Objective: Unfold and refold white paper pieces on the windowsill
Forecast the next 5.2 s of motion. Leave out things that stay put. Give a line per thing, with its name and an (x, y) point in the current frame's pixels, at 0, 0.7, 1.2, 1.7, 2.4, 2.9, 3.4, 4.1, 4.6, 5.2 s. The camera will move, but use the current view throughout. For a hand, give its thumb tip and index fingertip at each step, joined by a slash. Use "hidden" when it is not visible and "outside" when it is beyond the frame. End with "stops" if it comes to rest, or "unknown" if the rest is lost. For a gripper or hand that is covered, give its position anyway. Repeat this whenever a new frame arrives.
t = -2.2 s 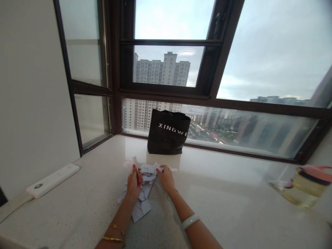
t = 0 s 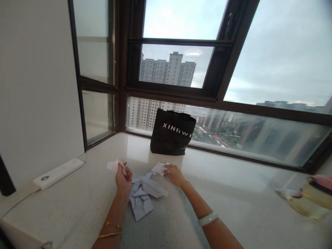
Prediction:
bunch of pointed folded white papers: (116, 166) (118, 167) (116, 167) (117, 167) (116, 164) (117, 164) (130, 159) (129, 160) (130, 160) (135, 160)
triangular folded white paper: hidden hidden hidden hidden hidden hidden hidden hidden (156, 167) (167, 156)
pile of folded white papers: (144, 194) (144, 194) (144, 194) (139, 197) (149, 181) (150, 185) (148, 187) stops
left hand: (122, 163)/(127, 165) (124, 166)/(127, 165) (122, 166)/(125, 165) (120, 166)/(123, 161) (120, 165)/(121, 162) (123, 164)/(126, 163) (136, 161)/(139, 163) (132, 162)/(136, 163) (134, 162)/(137, 161) (139, 164)/(141, 163)
right hand: (166, 173)/(163, 168) (168, 161)/(165, 164) (173, 176)/(169, 174) (140, 207)/(137, 191) (160, 171)/(156, 168) (159, 183)/(163, 166) (158, 185)/(152, 174) (162, 166)/(163, 175) (158, 168)/(163, 166) (170, 157)/(168, 160)

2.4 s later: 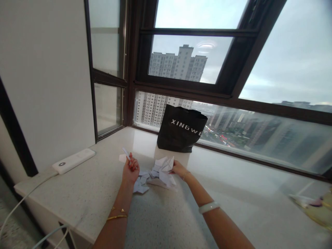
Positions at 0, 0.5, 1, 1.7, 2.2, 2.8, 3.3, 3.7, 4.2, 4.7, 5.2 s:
bunch of pointed folded white papers: (125, 156) (127, 157) (140, 153) (138, 153) (139, 152) (144, 153) (184, 178) (193, 177) (196, 183) (196, 184) (194, 188)
triangular folded white paper: hidden hidden hidden hidden (163, 162) (175, 152) hidden hidden hidden hidden hidden
left hand: (129, 157)/(131, 155) (132, 157)/(135, 156) (145, 155)/(147, 157) (141, 155)/(145, 157) (143, 156)/(145, 155) (147, 157)/(150, 157) unknown
right hand: (167, 167)/(163, 163) (166, 177)/(170, 161) (165, 179)/(159, 168) (170, 162)/(171, 171) (164, 163)/(169, 162) (179, 154)/(176, 156) (185, 184)/(186, 173) (187, 180)/(189, 177) (190, 180)/(191, 183) (187, 182)/(189, 178) (186, 184)/(187, 186)

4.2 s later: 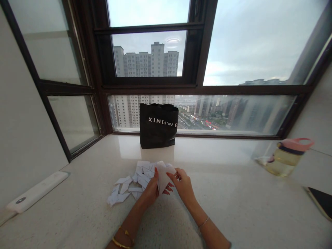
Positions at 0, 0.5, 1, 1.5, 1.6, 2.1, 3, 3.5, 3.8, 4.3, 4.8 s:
bunch of pointed folded white papers: (164, 176) (163, 177) (164, 181) (172, 191) (173, 190) (174, 186) (184, 161) (187, 162) stops
square folded white paper: hidden hidden hidden hidden hidden hidden hidden (151, 172) (150, 172) (164, 168) (163, 173)
left hand: (156, 169)/(171, 177) (162, 172)/(172, 183) (163, 174)/(173, 186) (175, 192)/(178, 211) (177, 203)/(181, 215) (179, 203)/(187, 207) (177, 193)/(182, 212) (176, 199)/(179, 216) (177, 199)/(181, 215) (169, 183)/(175, 181) (162, 173)/(161, 174)
right hand: (169, 173)/(171, 176) (167, 176)/(169, 171) (166, 178)/(168, 179) (172, 191)/(170, 192) (173, 191)/(170, 193) (178, 181)/(177, 185) (187, 156)/(190, 152) (152, 179)/(153, 171) (155, 174)/(155, 176) (171, 162)/(170, 165) (165, 168)/(166, 172)

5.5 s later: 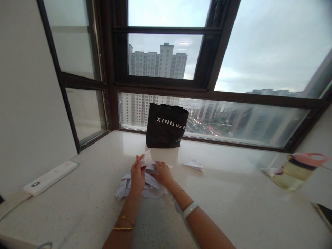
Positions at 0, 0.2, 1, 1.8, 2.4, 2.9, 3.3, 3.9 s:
square folded white paper: (146, 159) (141, 159) (154, 161) (142, 163) (144, 159) (146, 162) (144, 161) (161, 169)
square folded white paper: (150, 167) (151, 164) (175, 165) (178, 188) stops
square folded white paper: hidden hidden hidden hidden (153, 183) (161, 172) (173, 166) (175, 187)
left hand: (139, 157)/(142, 155) (136, 159)/(138, 155) (155, 164)/(155, 161) (140, 158)/(135, 153) (141, 160)/(141, 156) (142, 160)/(141, 157) (141, 159)/(140, 156) (160, 168)/(160, 165)
right hand: (153, 173)/(152, 167) (156, 165)/(154, 165) (177, 171)/(177, 169) (168, 178)/(167, 175) (157, 179)/(161, 175) (165, 167)/(168, 172) (177, 167)/(178, 171) (178, 188)/(183, 182)

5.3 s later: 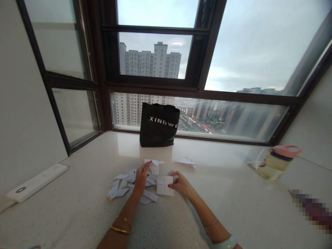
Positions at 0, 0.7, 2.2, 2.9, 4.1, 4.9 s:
square folded white paper: (152, 167) (160, 173) (163, 172) (164, 172) (179, 173) (190, 170)
square folded white paper: (165, 185) (164, 186) (169, 172) (167, 172) (179, 173) (190, 170)
left hand: (151, 167)/(152, 162) (159, 174)/(160, 166) (157, 168)/(158, 163) (163, 172)/(162, 166) (159, 174)/(162, 170) (161, 176)/(162, 167)
right hand: (171, 188)/(171, 179) (167, 187)/(169, 175) (167, 172)/(170, 174) (168, 173)/(166, 172) (182, 171)/(183, 176) (172, 164)/(170, 160)

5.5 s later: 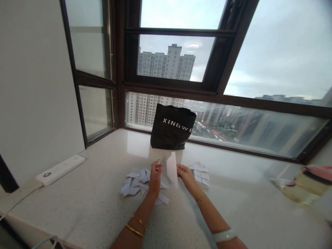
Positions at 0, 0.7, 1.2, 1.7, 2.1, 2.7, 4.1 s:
long folded white paper: (172, 169) (175, 171) (187, 175) (175, 177) (175, 179) (169, 181) (170, 188)
left hand: (160, 168)/(160, 162) (151, 179)/(159, 173) (152, 178)/(157, 175) (163, 170)/(166, 171) (172, 185)/(174, 178) (159, 184)/(162, 177) (167, 189)/(166, 188)
right hand: (174, 167)/(169, 169) (183, 176)/(179, 173) (186, 176)/(190, 164) (177, 183)/(172, 182) (174, 186)/(172, 178) (175, 183)/(175, 185) (169, 188)/(170, 189)

